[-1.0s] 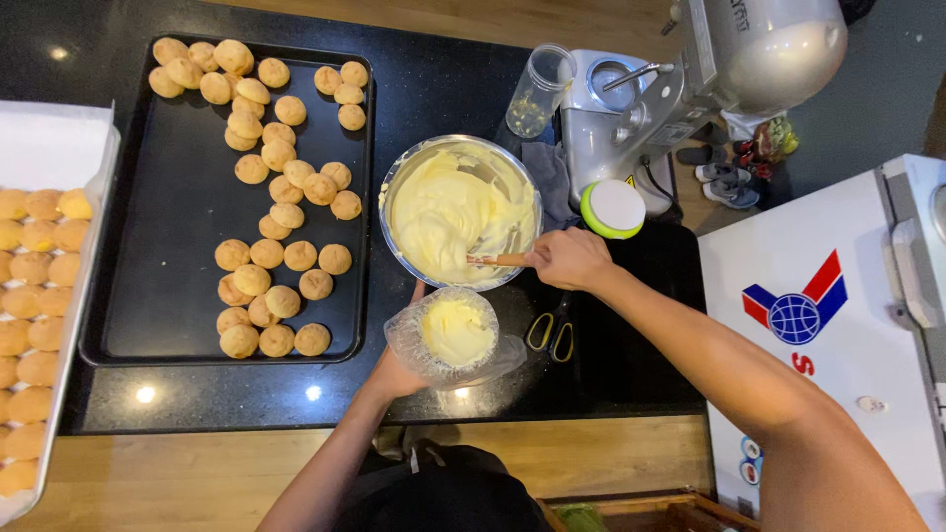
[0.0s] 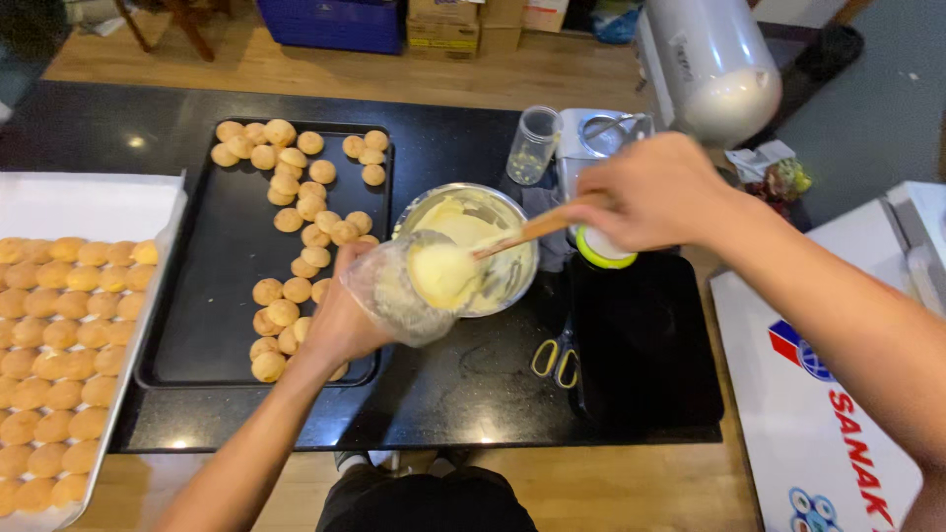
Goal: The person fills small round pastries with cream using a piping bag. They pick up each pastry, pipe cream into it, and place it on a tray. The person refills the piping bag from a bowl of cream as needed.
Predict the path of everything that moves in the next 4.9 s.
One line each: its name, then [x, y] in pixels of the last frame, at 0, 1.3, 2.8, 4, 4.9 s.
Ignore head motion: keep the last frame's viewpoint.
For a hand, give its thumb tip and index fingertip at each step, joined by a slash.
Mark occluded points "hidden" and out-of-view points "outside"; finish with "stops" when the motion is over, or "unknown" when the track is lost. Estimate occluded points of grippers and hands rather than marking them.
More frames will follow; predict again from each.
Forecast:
wooden-handled spatula: [525, 232] [525, 283] stops
clear piping bag of cream: [411, 290] [446, 380] [444, 200] [525, 228] [513, 261]
tall clear plastic cup: [390, 299] [434, 373] stops
left hand: [415, 330]/[404, 262] [405, 420]/[409, 385] [502, 186]/[471, 140] [508, 270]/[498, 209] [502, 290]/[516, 244]
right hand: [573, 218]/[598, 206] [533, 372]/[515, 390] [439, 186]/[441, 153] [580, 193]/[544, 181] [549, 224]/[552, 221]

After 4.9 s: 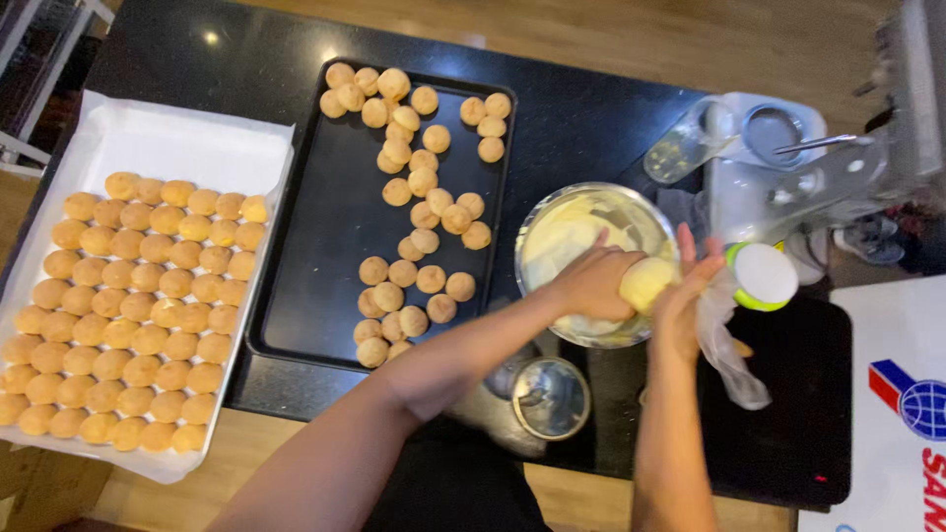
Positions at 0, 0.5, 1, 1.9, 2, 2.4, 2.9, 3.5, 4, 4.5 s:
clear piping bag of cream: [650, 284] [671, 347] [689, 375] [703, 422] [695, 407] [668, 368] [660, 352] [661, 351] [661, 349] [691, 353]
small round golden pastry: [423, 180] [426, 188] [429, 196] [553, 275] [574, 290] [584, 309] [573, 309] [572, 308] [570, 306] [592, 290]
left hand: [628, 314]/[655, 262] [452, 213]/[447, 185] [448, 211]/[446, 192] [540, 283]/[550, 259] [559, 291]/[575, 268] [562, 305]/[581, 285] [558, 313]/[573, 289] [563, 314]/[576, 289] [559, 311]/[569, 287] [598, 297]/[600, 276]
right hand: [717, 258]/[705, 242] [791, 387]/[742, 369] [805, 439]/[760, 412] [836, 507]/[772, 491] [818, 472]/[767, 469] [794, 413]/[744, 421] [789, 367]/[742, 393] [791, 362]/[744, 392] [789, 368]/[743, 390] [813, 393]/[768, 402]

